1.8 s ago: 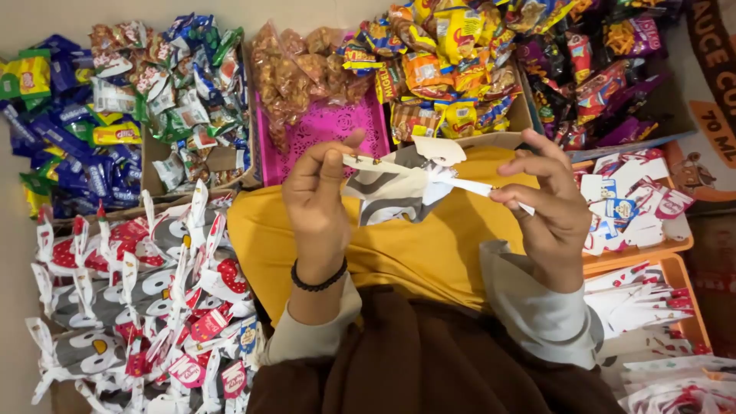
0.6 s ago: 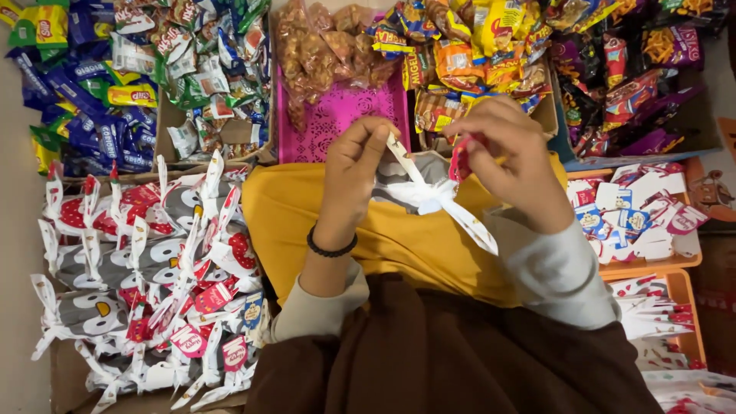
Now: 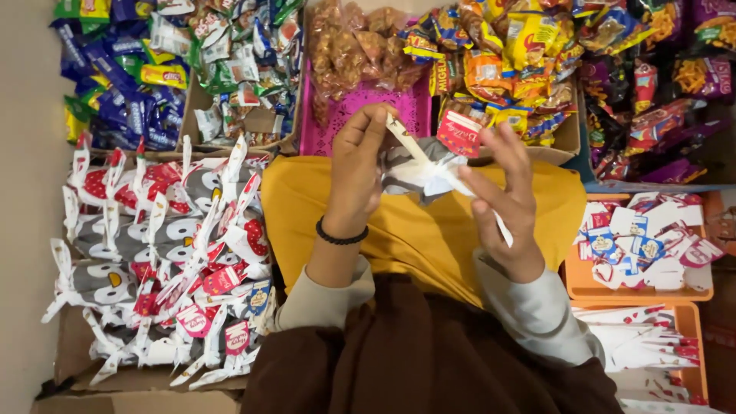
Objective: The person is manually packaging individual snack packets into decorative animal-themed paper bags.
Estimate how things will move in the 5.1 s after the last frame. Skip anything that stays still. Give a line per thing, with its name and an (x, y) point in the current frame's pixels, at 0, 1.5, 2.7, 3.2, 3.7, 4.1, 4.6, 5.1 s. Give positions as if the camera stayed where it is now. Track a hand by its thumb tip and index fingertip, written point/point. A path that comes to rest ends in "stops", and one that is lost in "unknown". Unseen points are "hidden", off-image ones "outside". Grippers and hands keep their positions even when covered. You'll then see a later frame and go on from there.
penguin gift bag with pink tag: (421, 173) (113, 290) hidden hidden hidden (117, 295) stops
penguin gift bag: (621, 343) (621, 343) (621, 343) (574, 339) (639, 270) (500, 223) (464, 196) (450, 202)
left hand: (379, 110)/(390, 114) (112, 292)/(59, 312) unknown
right hand: (475, 206)/(452, 169) (265, 225)/(255, 209) (672, 277)/(678, 272) (597, 334)/(603, 338) (683, 290)/(683, 299) (544, 234)/(550, 235) (475, 212)/(483, 220) (459, 201)/(471, 205)

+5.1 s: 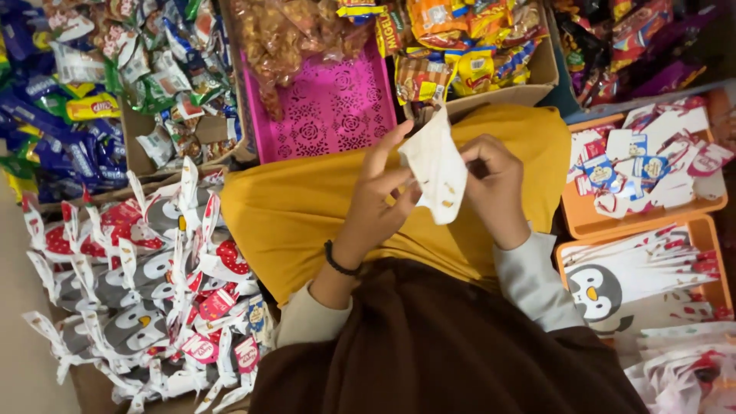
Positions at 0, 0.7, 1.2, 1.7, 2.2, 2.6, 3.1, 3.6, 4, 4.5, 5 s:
penguin gift bag: (435, 167) (270, 175) (193, 177) (198, 176) (193, 174) (219, 150) (241, 155) (243, 153) (252, 155) (254, 158) (246, 172)
clear packet of brown snacks: hidden hidden (211, 16) (227, 126) (250, 125) (74, 125) outside outside hidden hidden outside
left hand: (420, 178)/(428, 174) (270, 194)/(268, 158) (221, 186)/(205, 157) (213, 195)/(209, 164) (209, 189)/(210, 163) (249, 164)/(230, 130) (294, 173)/(281, 154) (293, 186)/(248, 120) (303, 181)/(270, 120) (302, 189)/(280, 136) (290, 187)/(283, 133)
right hand: (446, 162)/(459, 164) (331, 99)/(332, 89) (266, 46)/(283, 42) (321, 70)/(325, 74) (307, 147)/(310, 119) (343, 93)/(324, 76) (332, 96)/(323, 116) (317, 133)/(327, 140) (298, 171)/(295, 140) (316, 176)/(285, 185) (282, 157)/(275, 104)

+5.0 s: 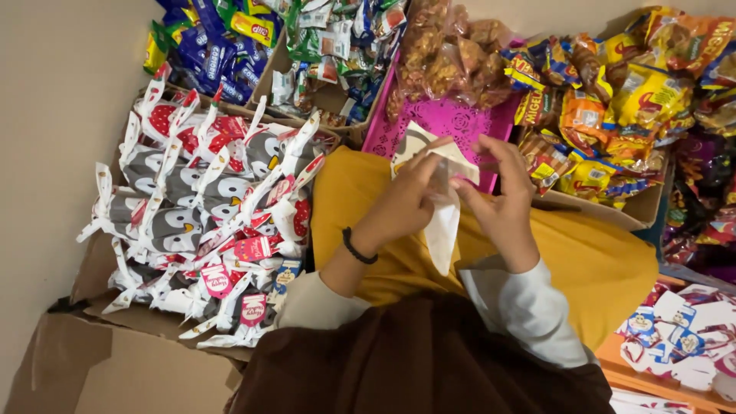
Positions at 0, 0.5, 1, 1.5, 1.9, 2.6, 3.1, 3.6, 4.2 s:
penguin gift bag: (435, 175) (433, 147) (427, 123) (444, 140) (474, 153) (457, 170) (463, 192) (454, 180) (446, 163)
clear packet of brown snacks: (440, 184) (392, 34) outside outside hidden hidden hidden hidden (377, 173)
green and white snack packet: hidden hidden (336, 67) (367, 90) (448, 158) (431, 172) (439, 178) (439, 166) (434, 166)
left hand: (428, 201)/(454, 157) (379, 112)/(383, 93) (356, 80)/(337, 82) (359, 105)/(351, 89) (439, 180)/(438, 135) (433, 183)/(432, 156) (442, 194)/(440, 180) (438, 191)/(449, 173) (405, 176)/(400, 154)
right hand: (450, 177)/(480, 136) (465, 117)/(461, 134) (464, 90)/(460, 109) (481, 100)/(476, 120) (487, 129)/(480, 151) (454, 171)/(452, 197) (477, 163)/(472, 192) (464, 159)/(459, 178) (481, 141)/(478, 146)

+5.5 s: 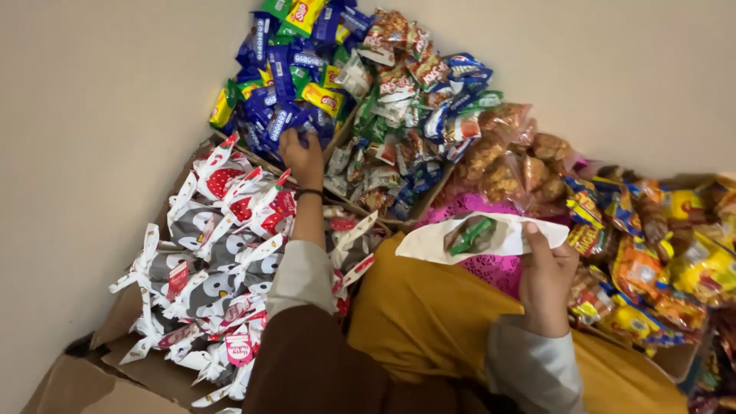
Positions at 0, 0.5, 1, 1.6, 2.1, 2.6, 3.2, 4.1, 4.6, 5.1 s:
penguin gift bag: (477, 238) (512, 289) (586, 393) (624, 403) (614, 404) (612, 399) (590, 385) outside outside outside
clear packet of brown snacks: (458, 235) (505, 284) hidden hidden hidden (582, 382) (581, 377) hidden hidden hidden
green and white snack packet: (473, 236) (523, 290) (572, 378) (589, 379) (603, 380) (598, 389) (596, 389) hidden hidden hidden
blue snack packet: (297, 127) (427, 239) (550, 402) (588, 402) (601, 406) (615, 409) (611, 408) hidden hidden hidden
left hand: (313, 133)/(302, 130) (426, 251)/(431, 223) (558, 410)/(563, 391) (591, 411)/(575, 356) (592, 408)/(607, 393) (580, 398)/(561, 374) outside/(576, 340) outside/(605, 402) outside outside
right hand: (530, 228)/(532, 231) (580, 281)/(577, 283) (610, 379)/(610, 391) (650, 402)/(639, 409) (654, 411)/outside (681, 412)/outside outside outside outside outside

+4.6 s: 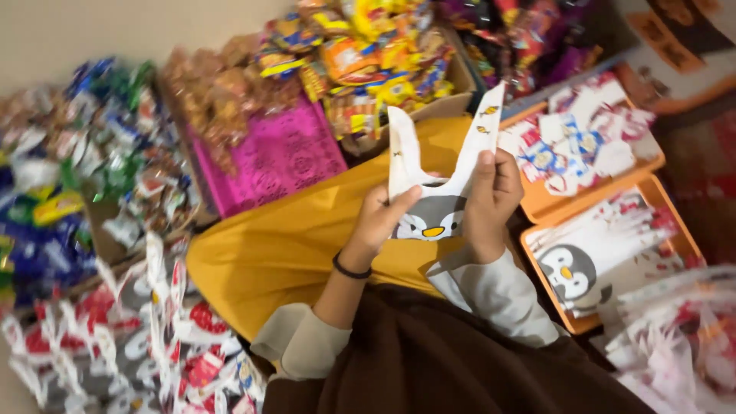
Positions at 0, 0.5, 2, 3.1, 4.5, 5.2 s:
penguin gift bag: (434, 213) (471, 211) (463, 210) (472, 209) (484, 217) (486, 183)
red and white paper tag: hidden hidden (611, 143) (521, 188) (502, 216) (512, 163)
left hand: (432, 184)/(425, 194) (473, 169)/(474, 175) (457, 186)/(459, 179) (463, 181)/(464, 178) (476, 187)/(486, 186) (468, 165)/(478, 158)
right hand: (490, 154)/(474, 157) (568, 159)/(555, 153) (621, 149)/(618, 146) (545, 186)/(558, 154) (510, 196)/(494, 185) (516, 181)/(506, 174)

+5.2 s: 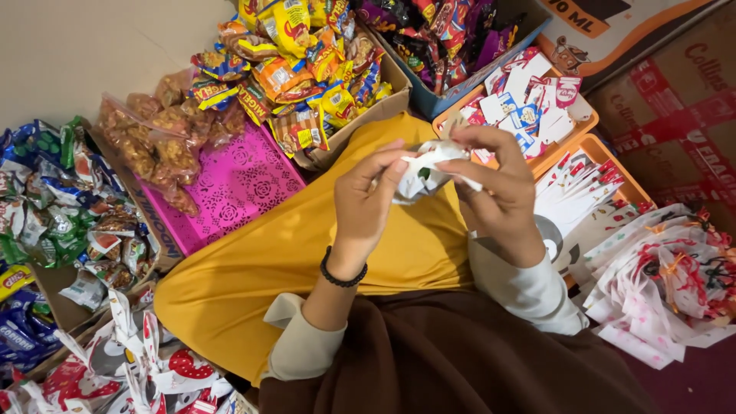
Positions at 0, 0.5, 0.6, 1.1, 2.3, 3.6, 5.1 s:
penguin gift bag: (423, 175) (409, 169) (409, 170) (329, 189) outside hidden outside
penguin gift bag: (554, 224) (554, 224) (554, 224) (554, 224) hidden (533, 225) (267, 230)
red and white paper tag: (443, 152) (433, 150) (432, 149) (372, 153) hidden hidden hidden
left hand: (404, 160)/(412, 152) (351, 149)/(364, 146) (352, 149)/(365, 145) (378, 200)/(344, 158) outside (203, 255)/(189, 268) (260, 236)/(230, 223)
right hand: (449, 168)/(438, 163) (498, 174)/(482, 177) (497, 173)/(478, 178) (428, 184)/(427, 166) (380, 145)/(376, 140) (550, 206)/(563, 197) (334, 220)/(348, 215)

